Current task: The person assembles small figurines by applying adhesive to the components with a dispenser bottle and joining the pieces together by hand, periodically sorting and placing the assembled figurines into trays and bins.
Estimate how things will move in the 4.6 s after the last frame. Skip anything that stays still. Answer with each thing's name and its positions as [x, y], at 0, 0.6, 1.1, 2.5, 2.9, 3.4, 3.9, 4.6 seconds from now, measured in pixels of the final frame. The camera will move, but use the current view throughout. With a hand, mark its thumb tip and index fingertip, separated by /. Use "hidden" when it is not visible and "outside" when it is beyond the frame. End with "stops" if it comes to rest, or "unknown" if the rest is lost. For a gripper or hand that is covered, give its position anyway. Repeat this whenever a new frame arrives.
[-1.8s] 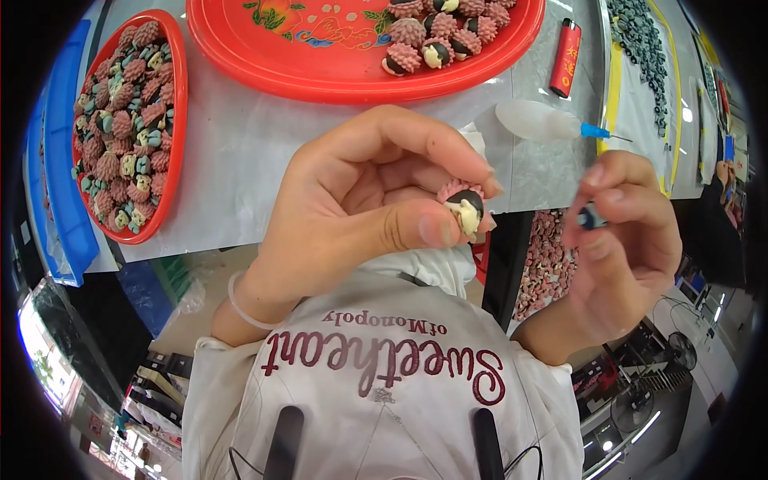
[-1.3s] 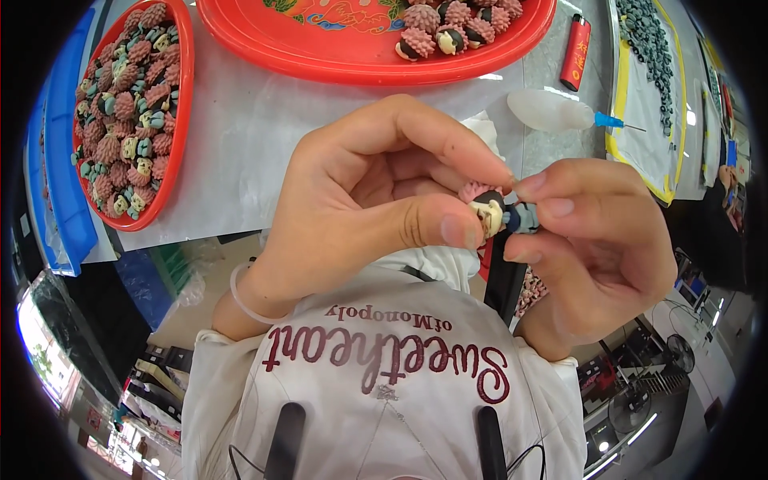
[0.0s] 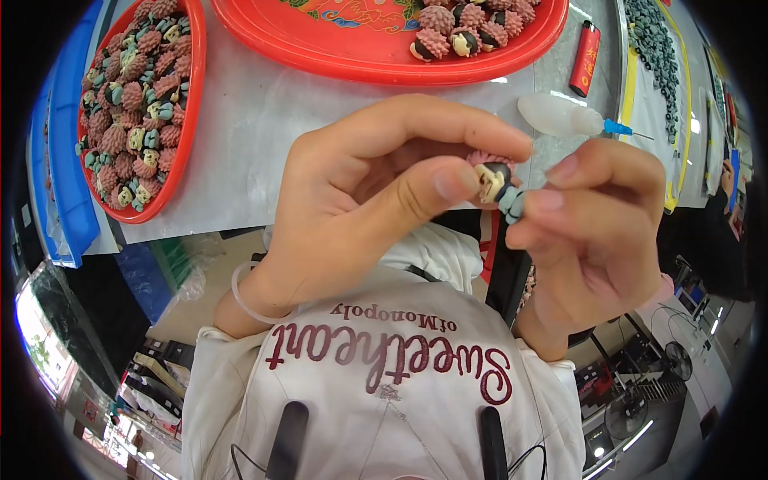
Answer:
pink-capped figurine head: [490, 176] [484, 166] [93, 119] [373, 139] [371, 126] [349, 125] [366, 126] [344, 123]
blue-grey figurine body: [512, 203] [442, 188] [81, 156] hidden [367, 182] [346, 171] [364, 186] [341, 168]
white tissue: [519, 131] [519, 131] [519, 131] [357, 187] [468, 137] [391, 157] [370, 156] [368, 143]
left hand: [505, 181]/[492, 135] [461, 265]/[474, 121] [71, 182]/[90, 85] [412, 278]/[340, 91] [401, 307]/[345, 64] [377, 255]/[324, 70] [404, 291]/[345, 81] [368, 233]/[318, 59]
right hand: [493, 252]/[546, 209] [520, 214]/[565, 183] [577, 195]/[595, 188] [406, 180]/[407, 163] [468, 160]/[491, 139] [411, 172]/[418, 152] [416, 183]/[417, 151] [405, 178]/[397, 147]

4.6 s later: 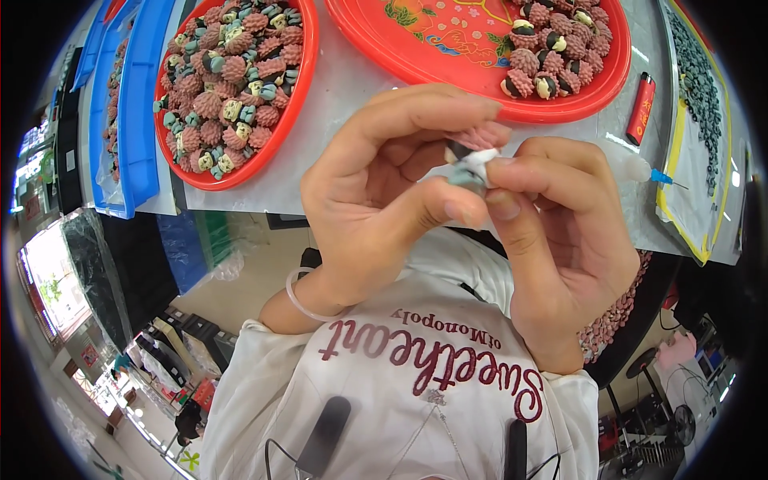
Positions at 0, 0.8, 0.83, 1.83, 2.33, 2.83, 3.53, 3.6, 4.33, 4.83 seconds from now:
pink-capped figurine head: [473, 143] [486, 142] [486, 141] [490, 164] [474, 169] [471, 160] [455, 113] [453, 115] [500, 165] [502, 169]
blue-grey figurine body: [464, 178] [473, 194] [474, 191] [483, 205] [474, 195] [460, 195] [446, 146] [447, 148] [505, 195] [498, 192]
white tissue: [480, 162] [477, 170] [478, 168] [482, 189] [482, 188] [481, 187] [475, 152] [474, 159] hidden hidden
left hand: [486, 230]/[446, 83] [488, 290]/[460, 101] [490, 282]/[461, 101] [496, 284]/[479, 118] [493, 275]/[471, 116] [478, 305]/[461, 118] [471, 214]/[431, 63] [473, 217]/[428, 65] [504, 264]/[492, 120] [495, 200]/[524, 133]
right hand: [497, 197]/[498, 170] [503, 193]/[506, 170] [501, 193]/[504, 170] [522, 198]/[522, 186] [515, 188]/[510, 170] [499, 213]/[505, 176] [485, 203]/[477, 164] [489, 201]/[481, 167] [509, 200]/[509, 170] [542, 190]/[545, 153]

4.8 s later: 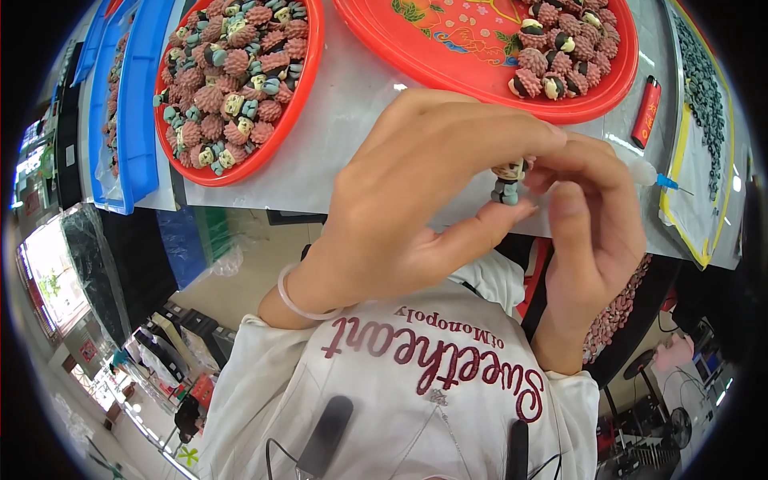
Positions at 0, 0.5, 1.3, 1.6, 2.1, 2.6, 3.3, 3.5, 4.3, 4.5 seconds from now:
pink-capped figurine head: [510, 169] [532, 190] [206, 69] hidden hidden hidden hidden hidden hidden hidden
blue-grey figurine body: [505, 192] [519, 206] [204, 87] hidden hidden hidden hidden hidden hidden hidden
glue bottle with blue needle tip: [642, 172] [642, 172] [642, 172] [642, 172] [642, 172] [642, 172] [649, 176] [649, 165] [689, 231] [684, 225]
pink-capped figurine head: [526, 83] [526, 83] [526, 83] [526, 83] [526, 83] [484, 38] [560, 214] [555, 213] [564, 190] [565, 196]
left hand: [501, 200]/[533, 134] [527, 221]/[549, 158] [219, 92]/[205, 62] [224, 60]/[215, 38] outside [473, 72]/[483, 36] [552, 228]/[555, 186] [551, 224]/[555, 186] [574, 207]/[567, 160] [578, 214]/[571, 169]
right hand: [549, 191]/[553, 155] [565, 191]/[578, 155] [526, 190]/[534, 166] [524, 195]/[532, 173] [546, 217]/[551, 203] [614, 241]/[623, 224] [603, 177]/[629, 145] [607, 174]/[629, 145] [714, 275]/[694, 200] [709, 263]/[690, 198]

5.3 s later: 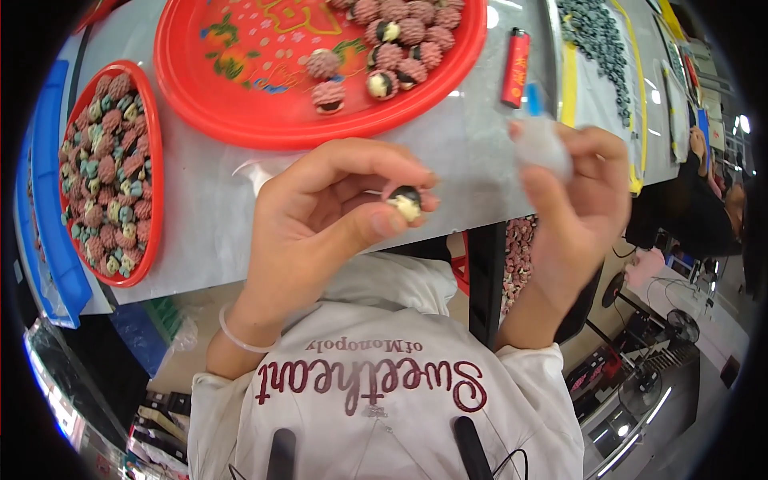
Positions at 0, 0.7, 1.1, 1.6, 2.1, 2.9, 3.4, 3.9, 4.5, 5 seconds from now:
glue bottle with blue needle tip: [541, 146] [470, 138] stops
pink-capped figurine head: [403, 202] [400, 203] [402, 199] [452, 245] [463, 257] [441, 228] [106, 171] hidden hidden hidden
blue-grey figurine body: hidden hidden [616, 149] [569, 228] [496, 261] [458, 235] [102, 194] hidden hidden hidden
pink-capped figurine head: [322, 65] [322, 65] [322, 65] [322, 65] [322, 65] [322, 65] [322, 65] [322, 65] [322, 65] [348, 104]
left hand: [402, 220]/[412, 174] [407, 213]/[414, 173] [406, 219]/[414, 172] [462, 282]/[451, 202] [458, 298]/[449, 209] [451, 264]/[437, 203] [108, 186]/[98, 160] [83, 167]/[66, 145] [95, 174]/[88, 154] [300, 92]/[303, 80]
right hand: [529, 166]/[570, 134] [597, 72]/[600, 64] [620, 161]/[623, 136] [572, 261]/[581, 209] [490, 304]/[530, 257] [445, 273]/[480, 240] [464, 273]/[473, 188] [457, 224]/[462, 197] [461, 213]/[463, 197] [511, 203]/[515, 190]

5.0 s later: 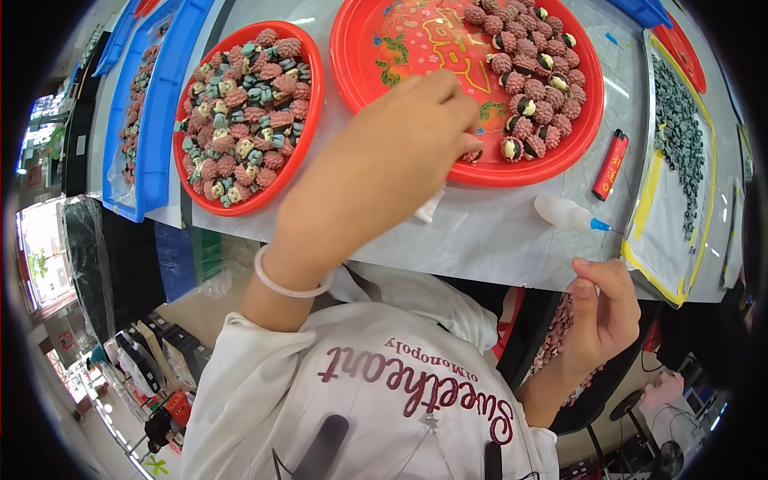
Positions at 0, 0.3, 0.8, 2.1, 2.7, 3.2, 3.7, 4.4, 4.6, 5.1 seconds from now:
glue bottle with blue needle tip: [564, 214] [564, 214] [607, 243] [605, 311] [591, 209] [584, 204] stops
pink-capped figurine head: [491, 152] [499, 175] [516, 228] [515, 252] [505, 241] [512, 245] [516, 256] [537, 283] stops
blue-grey figurine body: hidden hidden hidden hidden hidden hidden [643, 288] [571, 295] [569, 296] [558, 295]
left hand: [456, 130]/[460, 121] [447, 131]/[444, 118] [528, 249]/[520, 208] [517, 268]/[523, 225] [506, 260]/[515, 218] [514, 261]/[522, 220] [523, 274]/[526, 229] [531, 312]/[538, 247] [531, 313]/[538, 249] [532, 323]/[540, 262]
right hand: [578, 276]/[584, 266] [596, 258]/[608, 240] [613, 255]/[621, 214] [603, 385]/[648, 298] [574, 221]/[603, 198] [681, 224]/[687, 220] [645, 301]/[651, 270] [561, 322]/[589, 284] [554, 314]/[592, 288] [559, 293]/[572, 296]

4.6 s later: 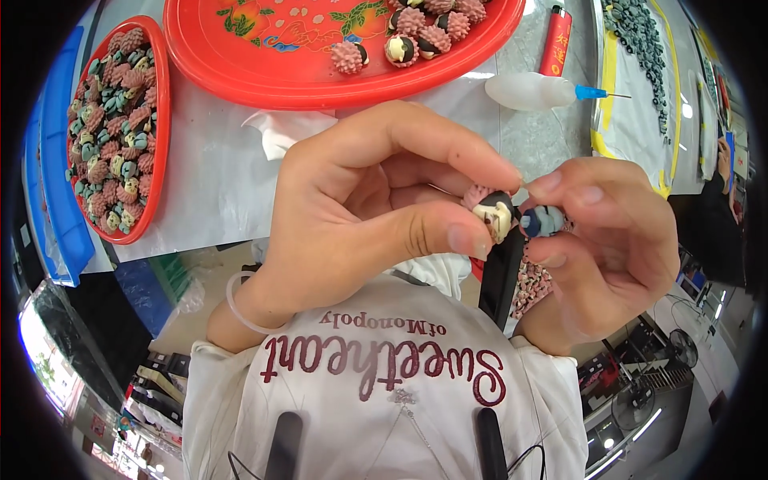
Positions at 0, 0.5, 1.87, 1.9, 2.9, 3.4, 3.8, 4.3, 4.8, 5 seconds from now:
glue bottle with blue needle tip: [532, 91] [532, 91] [532, 91] [532, 91] [527, 106] [633, 180] [615, 185] [598, 230] [565, 101] [534, 95]
pink-capped figurine head: [492, 212] [491, 217] [91, 146] [95, 143] hidden hidden hidden hidden hidden hidden
blue-grey figurine body: [541, 221] [525, 221] [95, 175] [92, 176] hidden hidden hidden hidden hidden hidden
pink-capped figurine head: [349, 56] [349, 56] [349, 56] [349, 56] [381, 143] [418, 171] [431, 174] [426, 172] [430, 167] [418, 166]
left hand: [485, 266]/[476, 159] [491, 280]/[483, 178] [103, 147]/[93, 118] [103, 148]/[93, 119] [421, 170]/[424, 129] [425, 205]/[434, 144] [435, 198]/[436, 142] [432, 195]/[432, 138] [425, 191]/[436, 135] [418, 191]/[419, 140]
right hand: [524, 249]/[575, 203] [525, 216]/[548, 221] [515, 187]/[522, 163] [517, 186]/[524, 163] [528, 112]/[541, 72] [630, 236]/[647, 144] [667, 254]/[636, 146] [602, 316]/[637, 201] [540, 135]/[582, 96] [522, 128]/[539, 94]

